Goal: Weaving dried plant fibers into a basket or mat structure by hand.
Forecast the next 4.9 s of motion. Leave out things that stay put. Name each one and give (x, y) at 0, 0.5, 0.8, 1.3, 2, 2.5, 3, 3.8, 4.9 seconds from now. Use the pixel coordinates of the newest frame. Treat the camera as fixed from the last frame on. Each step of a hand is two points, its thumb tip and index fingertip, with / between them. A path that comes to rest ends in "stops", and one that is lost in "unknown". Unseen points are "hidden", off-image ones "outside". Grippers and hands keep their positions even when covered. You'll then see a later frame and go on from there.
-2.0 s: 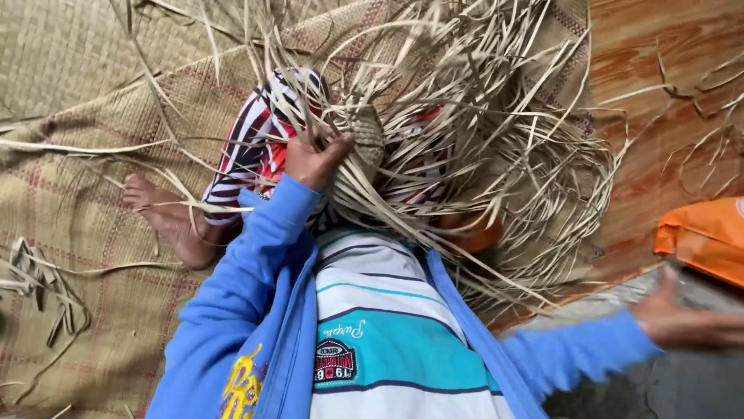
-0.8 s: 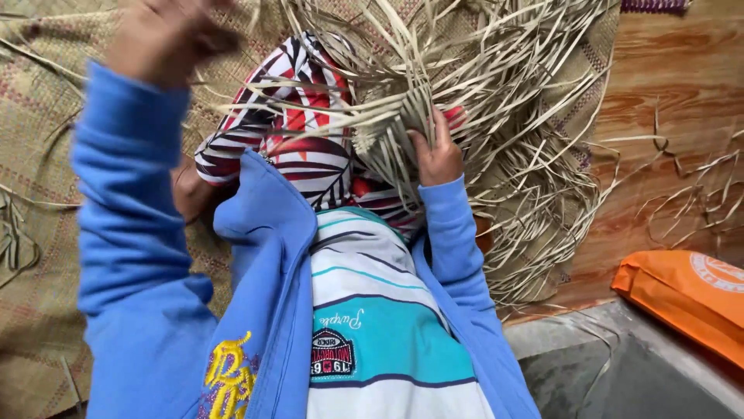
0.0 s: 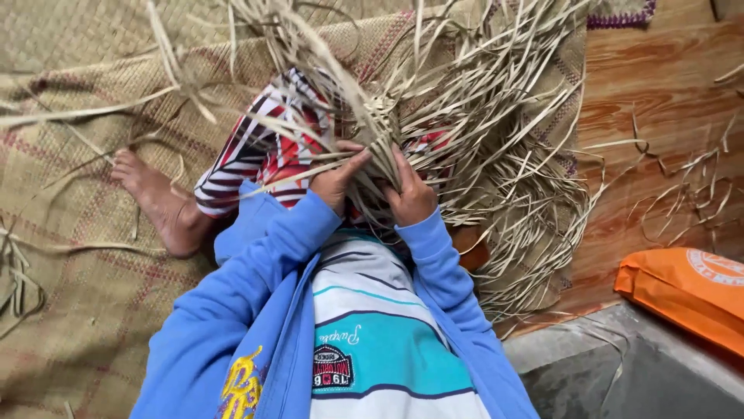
partly woven straw basket with long loose strands: (374, 145) (362, 147) (363, 133) (363, 123) (381, 126) (379, 123) (368, 117) (386, 127) (372, 113)
left hand: (373, 158)/(366, 149) (336, 153)/(342, 154) (331, 127)/(326, 121) (341, 143)/(334, 133) (341, 142)/(340, 129) (337, 151)/(341, 138) (347, 148)/(339, 144) (357, 139)/(348, 127) (344, 151)/(340, 144)
right hand: (382, 176)/(397, 144) (347, 163)/(358, 145) (382, 203)/(386, 199) (322, 134)/(334, 130) (373, 157)/(380, 157) (362, 157)/(366, 145) (351, 137)/(359, 135) (361, 178)/(369, 179) (337, 147)/(351, 138)

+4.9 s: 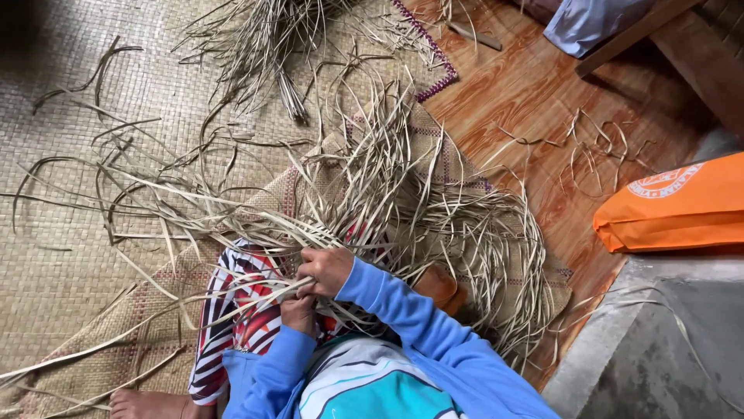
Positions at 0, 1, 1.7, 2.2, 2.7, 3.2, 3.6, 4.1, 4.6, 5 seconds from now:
left hand: (318, 288)/(314, 285) (310, 279)/(295, 273) (308, 280)/(304, 281) (322, 285)/(314, 285) (312, 279)/(297, 275) (312, 280)/(311, 279) (306, 296)/(304, 289) (303, 288)/(302, 281) (309, 288)/(305, 282) (303, 287)/(294, 277)
right hand: (297, 290)/(304, 277) (312, 288)/(316, 284) (300, 284)/(296, 276) (300, 287)/(308, 276) (317, 277)/(305, 261) (312, 288)/(309, 288) (315, 287)/(314, 275) (308, 290)/(311, 276) (303, 283)/(318, 272) (323, 289)/(329, 285)

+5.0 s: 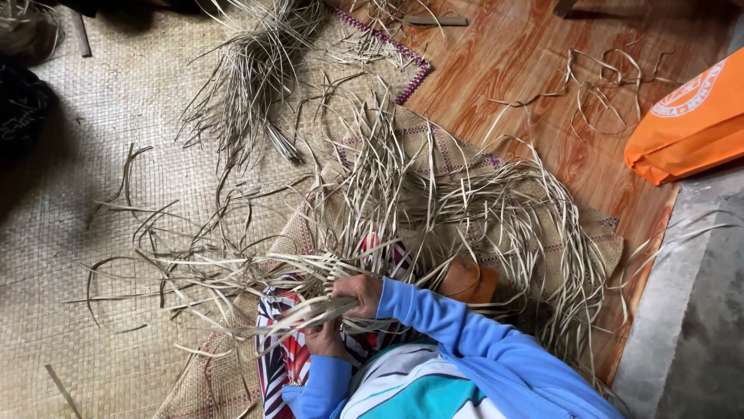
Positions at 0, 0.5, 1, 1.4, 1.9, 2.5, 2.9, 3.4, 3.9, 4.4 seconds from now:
left hand: (329, 310)/(319, 303) (333, 308)/(320, 301) (334, 313)/(325, 306) (346, 318)/(329, 304) (339, 313)/(331, 307) (339, 309)/(331, 305) (334, 305)/(321, 303) (345, 313)/(342, 308) (347, 310)/(349, 321) (335, 308)/(334, 304)
right hand: (339, 309)/(341, 305) (332, 325)/(333, 319) (333, 307)/(327, 304) (319, 317)/(316, 311) (329, 317)/(330, 303) (333, 304)/(339, 296) (341, 320)/(339, 314) (334, 305)/(331, 304) (333, 304)/(332, 297) (332, 309)/(341, 304)

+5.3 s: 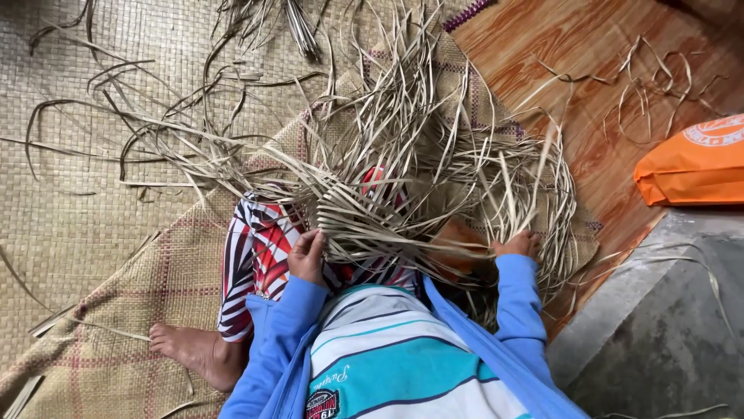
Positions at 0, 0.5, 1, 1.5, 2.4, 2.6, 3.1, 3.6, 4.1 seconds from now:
left hand: (322, 234)/(319, 229) (330, 237)/(326, 231) (337, 234)/(332, 226) (323, 217)/(323, 222) (340, 228)/(337, 252) (344, 230)/(341, 246) (342, 230)/(337, 231) (334, 230)/(326, 225) (327, 232)/(328, 237)
right hand: (490, 237)/(517, 233) (341, 248)/(362, 186) (341, 260)/(350, 200) (363, 250)/(334, 226) (350, 249)/(360, 242) (322, 204)/(333, 202) (325, 194)/(323, 189) (329, 217)/(324, 214) (291, 260)/(293, 264)

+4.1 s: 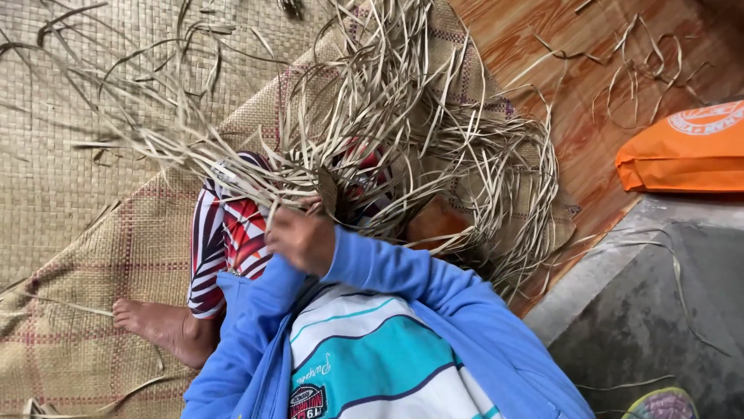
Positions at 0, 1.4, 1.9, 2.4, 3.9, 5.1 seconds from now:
left hand: (308, 210)/(309, 216) (300, 231)/(296, 232) (298, 220)/(294, 219) (302, 225)/(297, 223) (295, 228)/(295, 226) (303, 231)/(301, 222)
right hand: (270, 240)/(272, 244) (308, 233)/(299, 208) (310, 232)/(299, 213) (316, 228)/(299, 221) (572, 194)/(582, 197) (296, 225)/(294, 221)

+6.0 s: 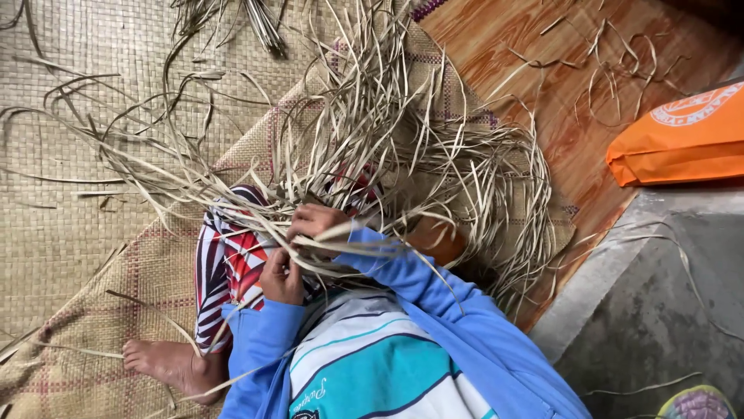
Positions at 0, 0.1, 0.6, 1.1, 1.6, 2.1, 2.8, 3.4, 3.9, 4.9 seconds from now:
partly woven straw basket with long loose strands: (305, 212) (303, 210) (296, 214) (297, 214) (298, 217) (300, 221) (307, 223) (313, 232) (317, 232) (310, 244)
left hand: (297, 248)/(300, 248) (294, 247)/(297, 245) (297, 243)/(297, 241) (298, 245)/(297, 244) (309, 246)/(307, 245) (312, 244)/(306, 247) (316, 249)/(312, 245) (326, 260)/(326, 253) (329, 249)/(324, 246) (321, 261)/(316, 255)
right hand: (288, 253)/(291, 244) (283, 243)/(286, 234) (302, 251)/(297, 245) (299, 232)/(303, 228) (296, 251)/(297, 242) (310, 242)/(309, 246) (313, 241)/(313, 241) (331, 260)/(318, 256) (314, 239)/(314, 239) (313, 251)/(315, 241)

